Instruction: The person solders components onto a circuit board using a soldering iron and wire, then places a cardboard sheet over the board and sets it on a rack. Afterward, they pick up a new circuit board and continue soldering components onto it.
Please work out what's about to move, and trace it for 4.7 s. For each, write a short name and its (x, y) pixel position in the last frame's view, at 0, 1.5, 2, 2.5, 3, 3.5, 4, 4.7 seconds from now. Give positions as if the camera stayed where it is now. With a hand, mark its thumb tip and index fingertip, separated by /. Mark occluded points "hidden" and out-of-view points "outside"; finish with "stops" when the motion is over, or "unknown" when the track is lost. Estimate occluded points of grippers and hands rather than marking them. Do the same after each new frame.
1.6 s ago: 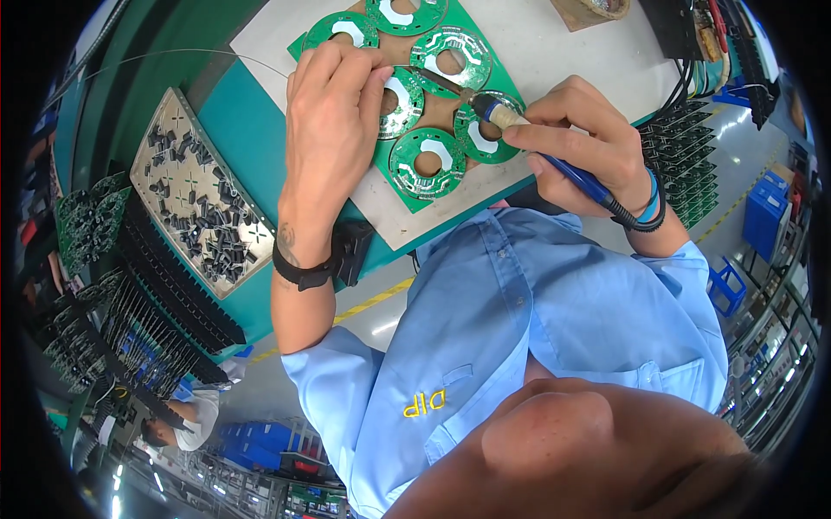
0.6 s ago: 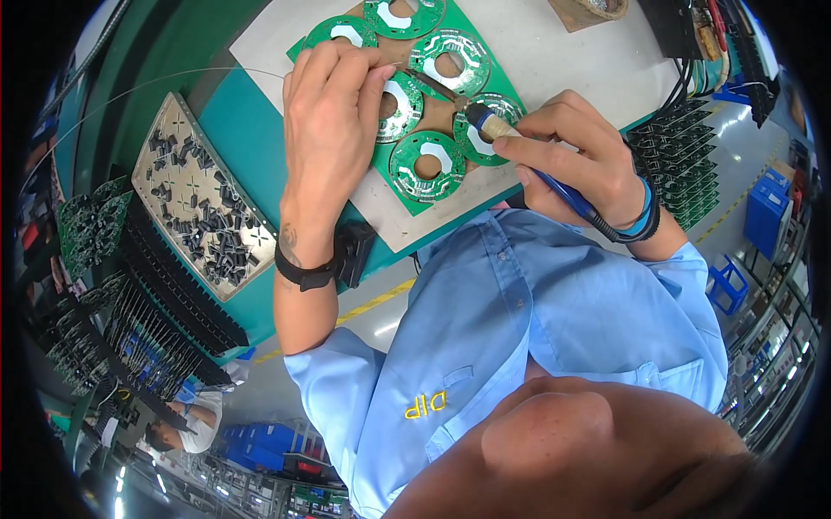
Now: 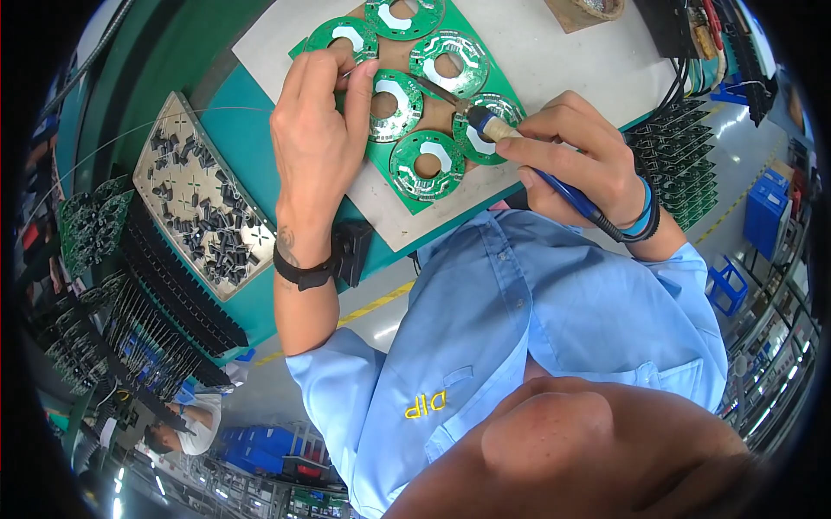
blue-handled soldering iron: (523, 148) (542, 114) (541, 119) (634, 99) (556, 122) (540, 119) stops
thin solder wire: (227, 108) (235, 113) (228, 127) (226, 141) (195, 176) (196, 170) (205, 162) (203, 162)
left hand: (374, 68)/(353, 64) (398, 79)/(392, 72) (382, 72)/(373, 64) (347, 67)/(331, 60) (351, 79)/(347, 71) (363, 87)/(360, 84) (376, 91)/(375, 83) (377, 93)/(378, 83)
right hand: (533, 163)/(507, 145) (546, 124)/(530, 95) (542, 130)/(530, 101) (629, 107)/(621, 77) (563, 139)/(544, 102) (543, 133)/(525, 102) (542, 136)/(525, 107) (541, 140)/(524, 108)

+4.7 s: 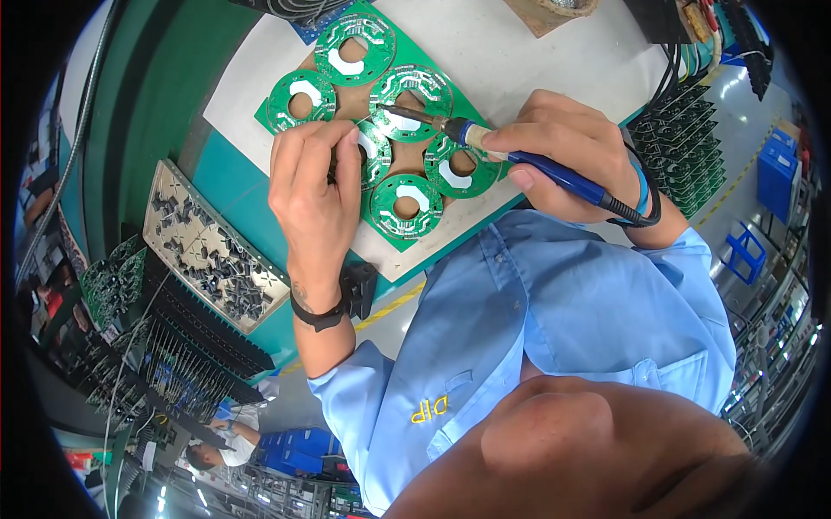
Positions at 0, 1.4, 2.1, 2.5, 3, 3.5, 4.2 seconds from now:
blue-handled soldering iron: (508, 152) (523, 111) (467, 83) (462, 84) (462, 84) (467, 85) (460, 70)
thin solder wire: (201, 236) (182, 233) (190, 210) (190, 209) (190, 207) (191, 205) (202, 191)
left hand: (350, 135)/(347, 127) (304, 122)/(297, 119) (302, 111)/(302, 100) (303, 109)/(303, 100) (307, 109)/(307, 97) stops
right hand: (514, 171)/(494, 138) (531, 119)/(502, 86) (495, 97)/(460, 83) (488, 100)/(452, 89) (486, 101)/(452, 88) (491, 102)/(457, 89) (470, 83)/(447, 62)

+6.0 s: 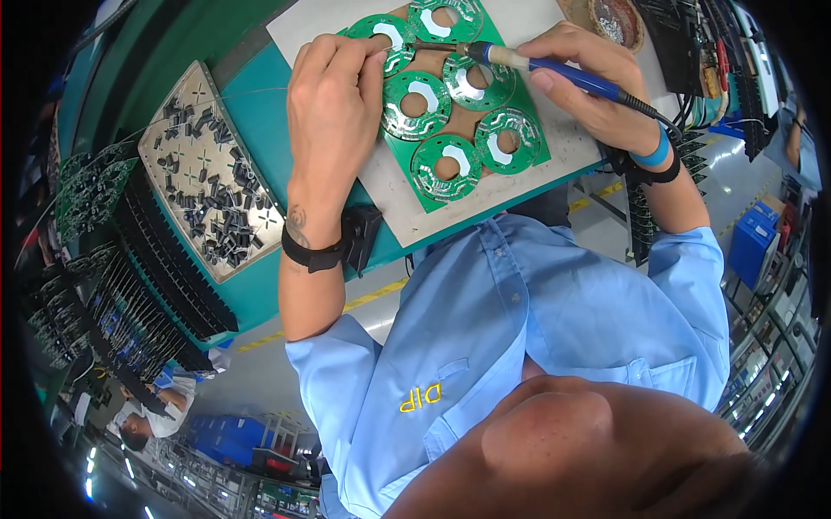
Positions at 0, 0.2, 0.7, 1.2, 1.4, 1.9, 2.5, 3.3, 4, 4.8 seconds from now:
blue-handled soldering iron: (530, 64) (529, 63) (534, 67) (647, 115) (660, 109) (566, 90) (534, 81) (528, 97) (539, 106) (627, 81)
thin solder wire: (240, 93) (234, 108) (233, 112) (233, 120) (231, 120) (226, 100) (234, 89) (236, 86) (234, 101) (217, 98)
left hand: (380, 57)/(381, 49) (378, 56)/(378, 50) (378, 56)/(376, 51) (371, 56)/(366, 50) (369, 50)/(366, 43) (377, 49)/(377, 44) (379, 50)/(381, 41) (383, 49)/(381, 41) (378, 47)/(376, 44) (360, 29)/(349, 29)
right hand: (538, 79)/(522, 53) (537, 79)/(521, 54) (540, 82)/(526, 55) (641, 124)/(638, 98) (656, 113)/(653, 90) (582, 108)/(561, 80) (556, 102)/(529, 79) (543, 115)/(519, 91) (559, 127)/(539, 99) (639, 104)/(625, 69)

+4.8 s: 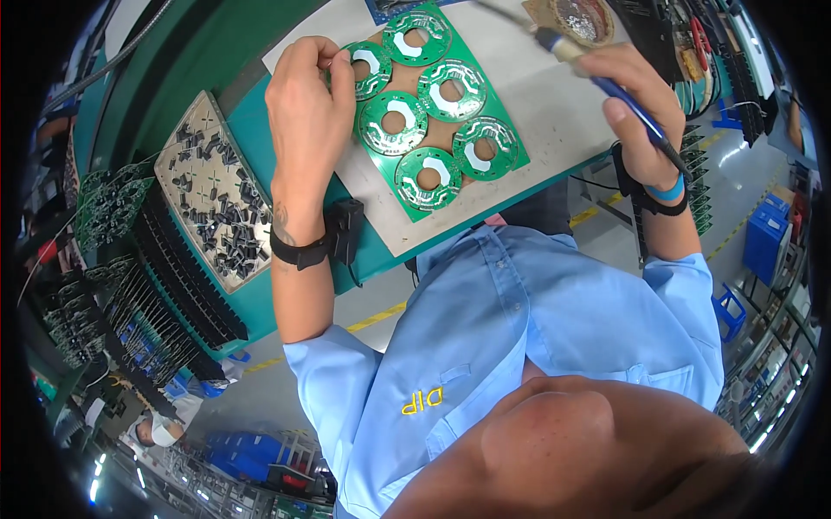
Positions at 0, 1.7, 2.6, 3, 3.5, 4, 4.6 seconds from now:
blue-handled soldering iron: (591, 73) (486, 80) (500, 73) (492, 89) (485, 91) (491, 89) (497, 85)
thin solder wire: (221, 125) (246, 112) (232, 89) (233, 85) (233, 84) (234, 85) (240, 107)
left hand: (342, 56)/(333, 57) (365, 67)/(360, 65) (354, 55)/(354, 50) (356, 51)/(356, 47) (357, 51)/(356, 44) (356, 53)/(354, 47) (356, 52)/(351, 49)
right hand: (607, 94)/(587, 61) (501, 98)/(473, 64) (518, 88)/(492, 61) (512, 100)/(476, 83) (506, 102)/(467, 86) unknown

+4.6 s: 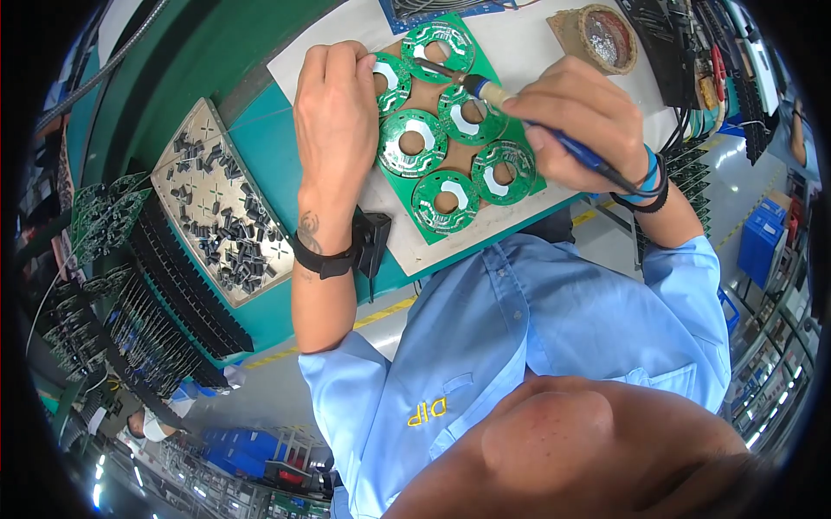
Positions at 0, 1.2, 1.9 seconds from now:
blue-handled soldering iron: (523, 113) (522, 90) (536, 94)
left hand: (370, 62)/(365, 58) (388, 56)/(386, 39) (382, 60)/(376, 42)
right hand: (542, 123)/(514, 101) (534, 105)/(517, 78) (551, 109)/(534, 80)

